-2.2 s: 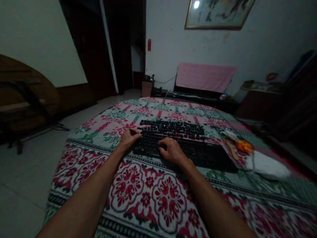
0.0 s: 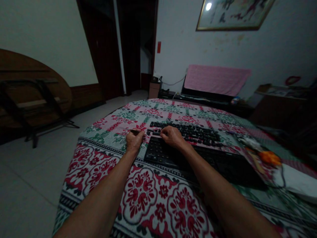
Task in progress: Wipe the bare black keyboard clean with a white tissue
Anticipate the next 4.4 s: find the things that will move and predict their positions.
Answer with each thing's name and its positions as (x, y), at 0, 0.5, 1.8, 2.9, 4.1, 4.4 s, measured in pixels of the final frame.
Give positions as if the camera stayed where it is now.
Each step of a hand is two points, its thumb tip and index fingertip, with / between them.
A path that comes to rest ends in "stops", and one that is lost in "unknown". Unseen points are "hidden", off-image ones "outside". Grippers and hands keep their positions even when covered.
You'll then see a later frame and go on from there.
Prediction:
black-handled wire keycap puller: (137, 132) (145, 138) (156, 148) stops
left hand: (145, 131)/(141, 131) (152, 146)/(148, 141) (157, 159)/(157, 157) (157, 154)/(159, 150) stops
right hand: (163, 134)/(161, 135) (164, 148)/(164, 144) stops

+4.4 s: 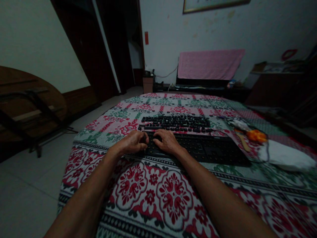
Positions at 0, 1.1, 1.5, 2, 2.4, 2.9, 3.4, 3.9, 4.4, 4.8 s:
black-handled wire keycap puller: (144, 139) (144, 130) (144, 130) (126, 128) (123, 129) (124, 128) (125, 128) (132, 134) (136, 139) (139, 139)
black keycap: hidden (152, 133) (154, 134) (146, 125) (137, 126) (136, 127) hidden hidden hidden hidden
left hand: (146, 146)/(147, 143) (153, 133)/(150, 131) (152, 131)/(150, 129) (132, 126)/(130, 126) (129, 126)/(127, 126) (130, 125)/(128, 126) (131, 126)/(129, 127) (138, 140)/(137, 135) (136, 146)/(139, 139) (138, 146)/(141, 142)
right hand: (154, 140)/(154, 137) (154, 139)/(152, 136) (158, 138)/(154, 133) (150, 127)/(147, 125) (137, 124)/(135, 124) (137, 125)/(136, 127) (144, 122)/(142, 123) (151, 143)/(151, 137) stops

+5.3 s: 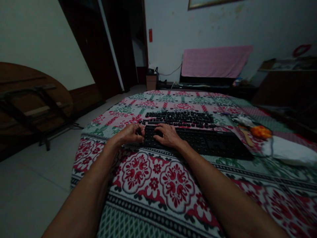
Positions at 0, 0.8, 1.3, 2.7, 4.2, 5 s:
black-handled wire keycap puller: (140, 132) (140, 129) (137, 125) (126, 124) (132, 118) (138, 121)
black keycap: hidden hidden (147, 131) (137, 120) (144, 120) (144, 120)
left hand: (143, 140)/(144, 134) (145, 137)/(144, 131) (145, 131)/(142, 126) (132, 122)/(128, 121) (133, 119)/(135, 118) (139, 122)/(141, 120)
right hand: (154, 137)/(155, 130) (150, 139)/(152, 130) (149, 136)/(148, 130) (140, 119)/(138, 117) (166, 126)/(159, 126) (166, 127)/(159, 126)

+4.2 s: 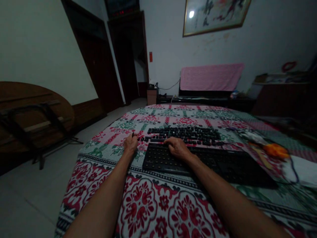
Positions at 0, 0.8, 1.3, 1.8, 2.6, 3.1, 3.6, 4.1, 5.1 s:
black-handled wire keycap puller: (133, 135) (140, 138) (140, 138) (140, 137) (137, 138) (138, 139) (138, 139) (141, 139) hidden
left hand: (135, 137)/(137, 135) (141, 139)/(143, 137) (142, 139)/(143, 137) (143, 139)/(143, 137) (142, 142)/(141, 137) (142, 143)/(142, 139) (141, 142)/(143, 137) (143, 142)/(144, 138) unknown
right hand: (170, 145)/(163, 144) (170, 146)/(163, 144) (170, 146)/(163, 144) (170, 146)/(163, 144) (171, 144)/(165, 144) (171, 145)/(165, 144) (171, 145)/(164, 144) (171, 145)/(164, 144) (176, 138)/(169, 137)

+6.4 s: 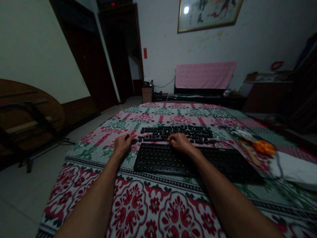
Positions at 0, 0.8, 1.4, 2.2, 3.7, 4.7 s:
black-handled wire keycap puller: (128, 137) (165, 142) (180, 145) (184, 141) (180, 145) (187, 145)
left hand: (132, 137)/(131, 140) (165, 144)/(158, 146) (175, 146)/(174, 145) (138, 138)/(139, 142) (138, 139)/(140, 142) (138, 139)/(137, 142)
right hand: (173, 141)/(167, 142) (177, 148)/(173, 138) (186, 144)/(184, 143) (191, 140)/(188, 139) (188, 145)/(185, 143) (198, 148)/(191, 150)

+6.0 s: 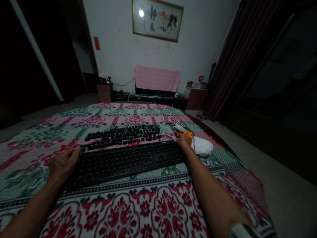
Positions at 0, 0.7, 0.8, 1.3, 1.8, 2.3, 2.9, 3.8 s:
small white tissue: (180, 128) (180, 128) (179, 127) (177, 122) (139, 152) (138, 153) (140, 150) (144, 153)
left hand: (80, 149)/(78, 150) (81, 149)/(78, 150) (81, 149)/(78, 150) (81, 150)/(79, 150) (80, 149)/(81, 149) (84, 150)/(86, 151) (84, 152)/(87, 149) (91, 154)/(93, 152)
right hand: (178, 138)/(177, 137) (181, 134)/(181, 134) (180, 132)/(180, 132) (178, 127)/(179, 127) (146, 152)/(141, 152) (146, 154)/(141, 154) (146, 150)/(143, 150) (149, 150)/(146, 150)

